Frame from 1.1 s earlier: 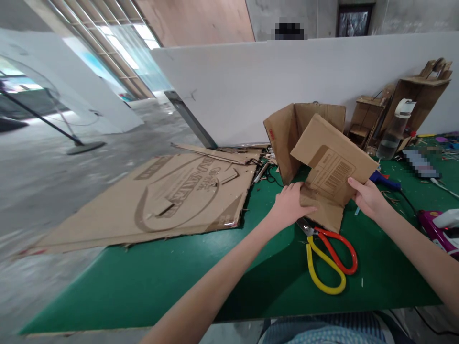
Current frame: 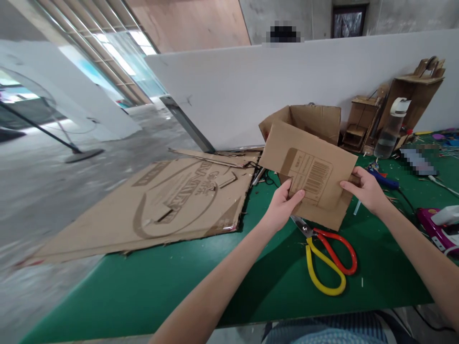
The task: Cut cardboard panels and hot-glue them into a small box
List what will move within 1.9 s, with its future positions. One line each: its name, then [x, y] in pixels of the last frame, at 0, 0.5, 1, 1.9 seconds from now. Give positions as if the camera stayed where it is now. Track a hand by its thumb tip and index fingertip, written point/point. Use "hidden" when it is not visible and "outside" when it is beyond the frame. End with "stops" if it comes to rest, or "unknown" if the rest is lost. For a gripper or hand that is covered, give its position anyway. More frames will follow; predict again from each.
L-shaped cardboard piece with barcode: [310, 167] [310, 166] [351, 198] [355, 239]
small rectangular cardboard panel: [321, 212] [319, 211] [329, 183] [320, 197]

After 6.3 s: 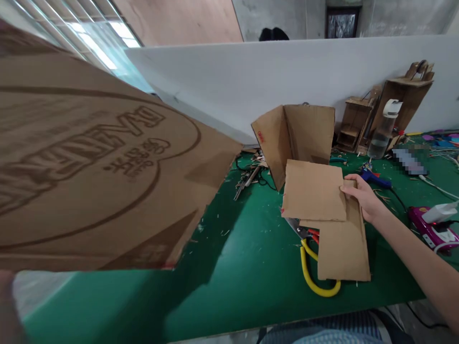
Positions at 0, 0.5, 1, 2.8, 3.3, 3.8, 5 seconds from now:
L-shaped cardboard piece with barcode: [344, 241] [346, 239] [335, 240] hidden [213, 195] [222, 200] [334, 249]
small rectangular cardboard panel: [314, 191] [318, 186] [308, 191] hidden [173, 171] [191, 167] [308, 207]
scissors with red and yellow handles: [311, 247] [311, 247] [311, 247] [293, 223] [229, 225] [243, 186] [243, 186]
right hand: [341, 187]/[346, 180] [343, 185]/[350, 178] [335, 186]/[342, 179] [295, 276]/[288, 221] [226, 225]/[235, 203] [258, 198]/[253, 201] [326, 201]/[334, 191]

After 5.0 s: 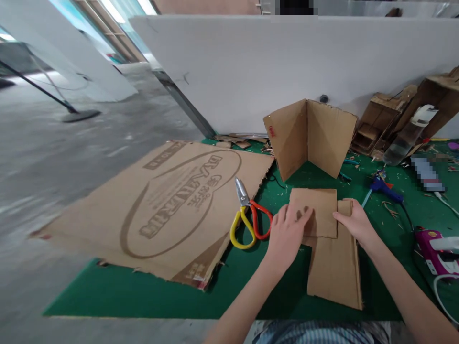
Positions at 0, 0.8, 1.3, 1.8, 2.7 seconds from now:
large printed cardboard sheet: [165, 210] [175, 205] [168, 204] [160, 205] [154, 210]
left hand: [298, 221]/[307, 208] [258, 185]/[255, 182] [253, 172]/[256, 165] [262, 174]/[259, 172] [266, 176]/[262, 172]
right hand: [334, 211]/[341, 199] [321, 234]/[318, 217] stops

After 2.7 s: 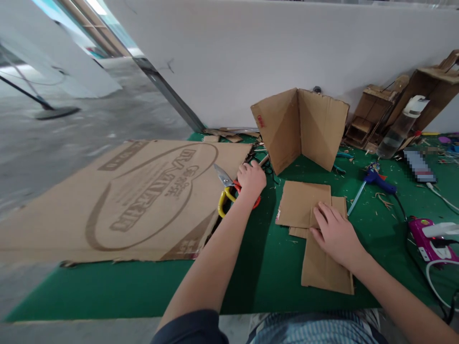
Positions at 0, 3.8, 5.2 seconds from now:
white marker pen: [263, 161] [258, 171] [351, 199]
left hand: [258, 170]/[255, 167] [260, 189]/[265, 194] [315, 221]/[322, 205]
right hand: [315, 227]/[314, 210] [320, 228]/[320, 204] [340, 196]/[337, 197]

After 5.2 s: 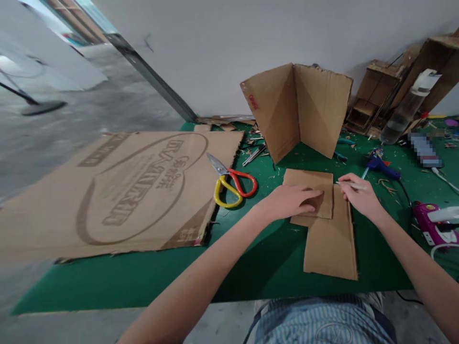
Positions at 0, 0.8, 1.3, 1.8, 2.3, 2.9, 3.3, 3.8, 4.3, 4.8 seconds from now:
small rectangular cardboard panel: [309, 192] [309, 192] [309, 192] [309, 192] [309, 192] [309, 192] [309, 192] [309, 192] [309, 192] [293, 184]
white marker pen: [354, 185] [349, 211] [355, 227] [308, 225] [353, 227] [356, 214] [355, 214] [352, 206] [350, 201] [358, 194]
left hand: [316, 208]/[323, 192] [316, 208]/[324, 193] [316, 209]/[323, 193] [312, 204]/[323, 194] [315, 209]/[323, 193] [315, 209]/[323, 194] [315, 209]/[323, 193] [314, 209]/[322, 194] [314, 209]/[322, 194] [300, 199]/[306, 185]
right hand: [341, 183]/[338, 184] [337, 209]/[332, 210] [339, 226]/[334, 228] [301, 226]/[300, 224] [343, 228]/[343, 231] [341, 207]/[345, 214] [340, 207]/[346, 218] [340, 199]/[342, 203] [336, 197]/[345, 206] [349, 187]/[343, 181]

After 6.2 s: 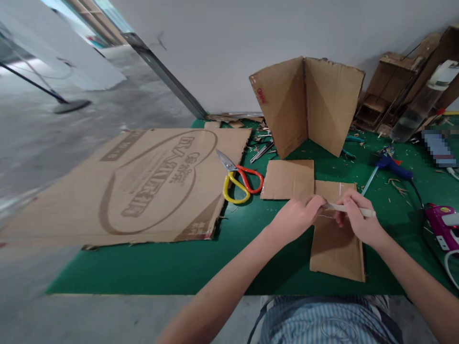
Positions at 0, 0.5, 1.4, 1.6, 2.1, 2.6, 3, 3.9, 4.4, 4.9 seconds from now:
L-shaped cardboard piece with barcode: [336, 234] [336, 234] [336, 234] [336, 234] [336, 234] [336, 234] [336, 234] [335, 231] [353, 233] [355, 157]
scissors with red and yellow handles: [239, 177] [239, 177] [239, 177] [239, 177] [240, 177] [240, 178] [248, 173] [380, 160] [395, 153] hidden
white marker pen: [349, 209] [351, 184] [348, 156] [349, 158] [353, 159] [367, 154] [366, 162] hidden hidden hidden
left hand: [319, 208]/[322, 209] [295, 181]/[291, 174] [262, 170]/[248, 165] [261, 171]/[244, 164] unknown
right hand: [342, 197]/[339, 211] [346, 191]/[345, 187] [339, 179]/[344, 168] [341, 177]/[347, 169] [347, 170]/[357, 171] [344, 172]/[351, 162] [330, 181]/[329, 168] [347, 169]/[358, 171] [369, 157]/[365, 164] unknown

